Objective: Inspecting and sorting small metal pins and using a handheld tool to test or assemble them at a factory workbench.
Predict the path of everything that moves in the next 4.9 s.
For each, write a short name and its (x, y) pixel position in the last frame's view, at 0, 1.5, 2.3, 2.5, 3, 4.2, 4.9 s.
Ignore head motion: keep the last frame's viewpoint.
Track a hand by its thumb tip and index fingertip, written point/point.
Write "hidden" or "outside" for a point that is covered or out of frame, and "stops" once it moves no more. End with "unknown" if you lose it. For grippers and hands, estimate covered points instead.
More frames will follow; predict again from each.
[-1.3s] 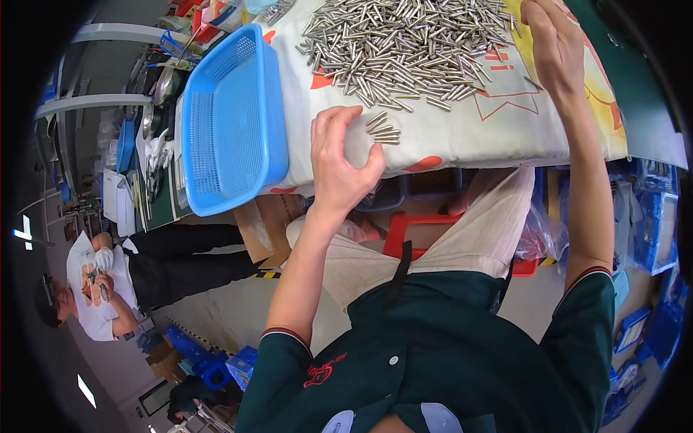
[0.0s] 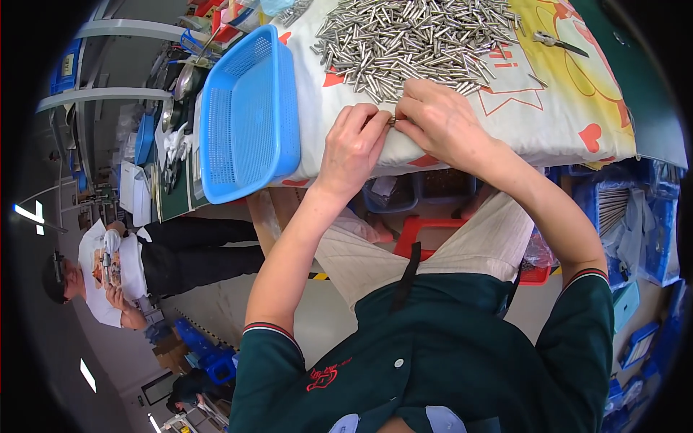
small bunch of metal pins: (391, 122) (401, 122) (383, 146) (384, 157) (392, 166) (226, 118) (241, 134)
left hand: (380, 128)/(385, 117) (384, 132)/(385, 120) (372, 143)/(392, 147) (373, 151)/(394, 156) (373, 158)/(402, 163) (225, 124)/(228, 128) (377, 119)/(377, 109)
right hand: (400, 127)/(408, 118) (404, 125)/(404, 118) (390, 144)/(387, 140) (391, 151)/(387, 144) (399, 159)/(394, 152) (447, 115)/(447, 114) (427, 109)/(424, 102)

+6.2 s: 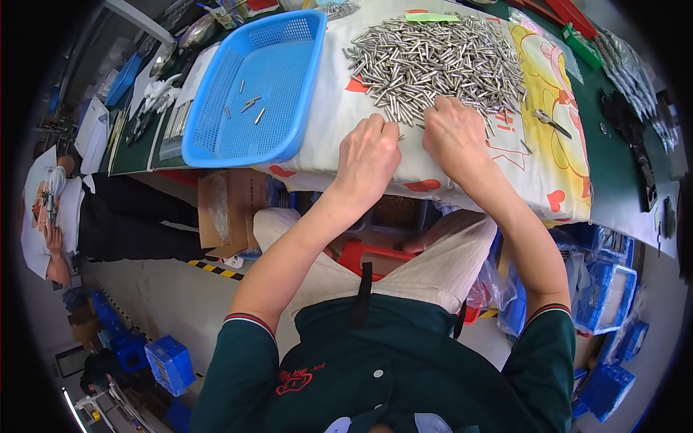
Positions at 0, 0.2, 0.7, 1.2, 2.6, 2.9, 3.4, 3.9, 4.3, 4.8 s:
left hand: (386, 146)/(386, 141) (397, 139)/(394, 134) (402, 136)/(404, 133) (400, 134)/(404, 130) (401, 136)/(408, 134) (399, 136)/(408, 136) (400, 138)/(410, 138) (401, 138)/(410, 137) (407, 142)/(411, 130) (411, 157)/(407, 116)
right hand: (430, 128)/(434, 127) (420, 132)/(425, 130) (410, 142)/(414, 138) (408, 142)/(412, 139) (412, 141)/(413, 141) (412, 142)/(412, 139) (409, 145)/(411, 137) (409, 147)/(402, 130) (416, 140)/(412, 129) (414, 143)/(419, 147)

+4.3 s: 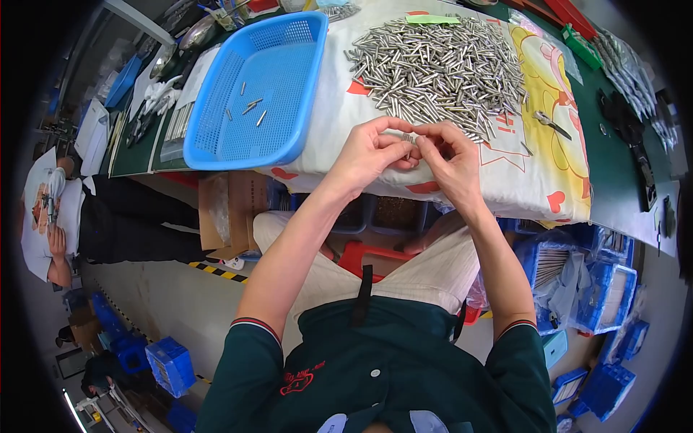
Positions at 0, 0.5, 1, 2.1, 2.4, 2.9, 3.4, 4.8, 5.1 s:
small bunch of metal pins: (412, 137) hidden hidden (390, 228) (390, 228) (389, 224) (388, 225) (389, 229) (380, 182)
left hand: (406, 144)/(410, 132) (410, 159)/(406, 118) (400, 171)/(408, 141) (384, 234)/(393, 222) (385, 234)/(393, 223) (384, 231)/(389, 218) (383, 232)/(388, 220) (377, 231)/(380, 224) (370, 185)/(376, 175)
right hand: (415, 142)/(411, 132) (413, 145)/(418, 149) (405, 151)/(421, 164) (386, 215)/(395, 240) (385, 216)/(394, 239) (379, 221)/(389, 239) (377, 226)/(388, 243) (393, 228)/(391, 228) (531, 155)/(533, 150)

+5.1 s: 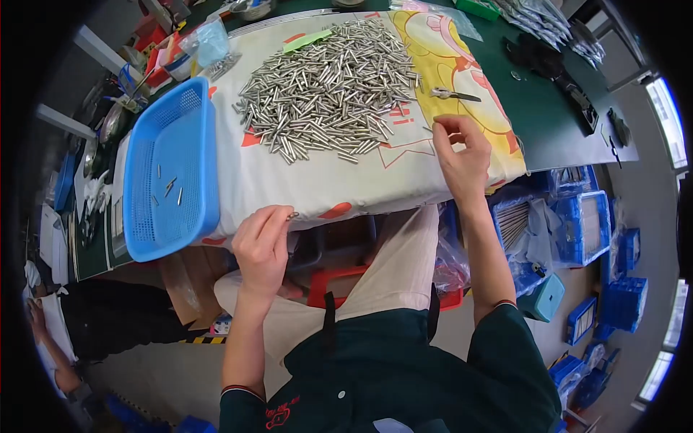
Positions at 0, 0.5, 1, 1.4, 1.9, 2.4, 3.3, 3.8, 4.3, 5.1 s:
small bunch of metal pins: (292, 215) (304, 183) (306, 195) (311, 195) (290, 206) (262, 206) stops
small knife with tape-wrapped handle: (456, 95) (419, 119) (354, 166) (333, 169) (306, 174) (282, 180) (279, 180) (277, 180) (274, 180) (271, 180)
left hand: (286, 221)/(286, 211) (293, 189)/(296, 182) (294, 202)/(298, 194) (296, 205)/(301, 194) (279, 213)/(282, 200) (254, 217)/(254, 207) (253, 219)/(255, 204) stops
right hand: (436, 132)/(436, 126) (440, 73)/(438, 66) (388, 117)/(364, 146) (319, 161)/(305, 178) (310, 154)/(323, 187) (294, 126)/(294, 171) unknown

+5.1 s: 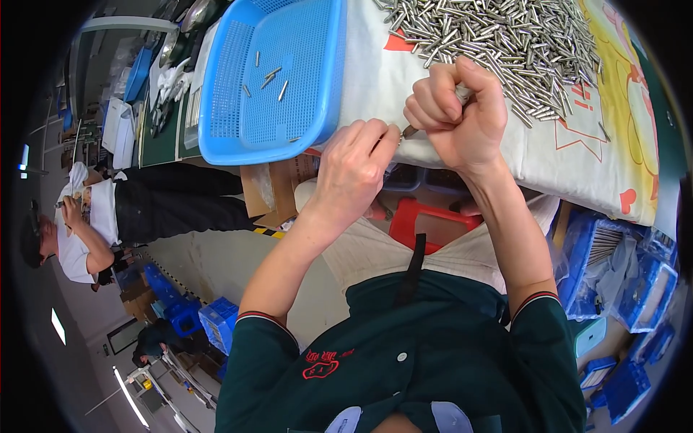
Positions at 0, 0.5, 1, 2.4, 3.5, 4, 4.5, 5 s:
small bunch of metal pins: (400, 137) (400, 137) (400, 138) (399, 137) (418, 204) (422, 208) (413, 205) (421, 221)
small knife with tape-wrapped handle: (435, 114) (437, 110) hidden (442, 109) (458, 208) (460, 212) stops
left hand: (377, 151)/(389, 135) (377, 149)/(391, 135) (375, 151)/(390, 133) (379, 151)/(392, 134) (406, 205)/(410, 197) (410, 211)/(414, 203) (410, 209)/(423, 203) (407, 210)/(432, 217)

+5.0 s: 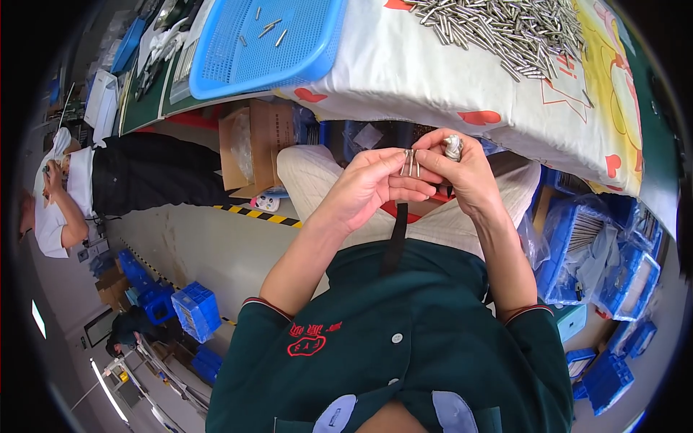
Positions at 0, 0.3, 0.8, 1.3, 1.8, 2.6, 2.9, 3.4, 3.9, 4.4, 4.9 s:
small bunch of metal pins: (410, 163) (412, 154) (272, 35) hidden hidden hidden hidden hidden hidden hidden hidden
small knife with tape-wrapped handle: (452, 158) (454, 148) (475, 163) (548, 148) (528, 93) (527, 93) (522, 91) (521, 90) (532, 95) (437, 176) (417, 210)
few metal pins: hidden hidden hidden hidden hidden hidden hidden hidden hidden (408, 165) (393, 198)
left hand: (396, 150)/(422, 161) (402, 142)/(428, 155) (279, 42)/(282, 31) (365, 34)/(369, 19) (492, 72)/(499, 64) (490, 66)/(495, 62) (490, 80)/(493, 69) (492, 75)/(491, 68) (495, 79)/(494, 74) (401, 174)/(403, 164) (384, 204)/(385, 196)
right hand: (417, 152)/(415, 149) (419, 145)/(419, 144) (440, 156)/(441, 158) (527, 130)/(532, 126) (519, 91)/(524, 84) (521, 98)/(527, 90) (531, 105)/(532, 93) (535, 97)/(533, 89) (537, 101)/(537, 88) (413, 171)/(417, 162) (396, 206)/(397, 195)

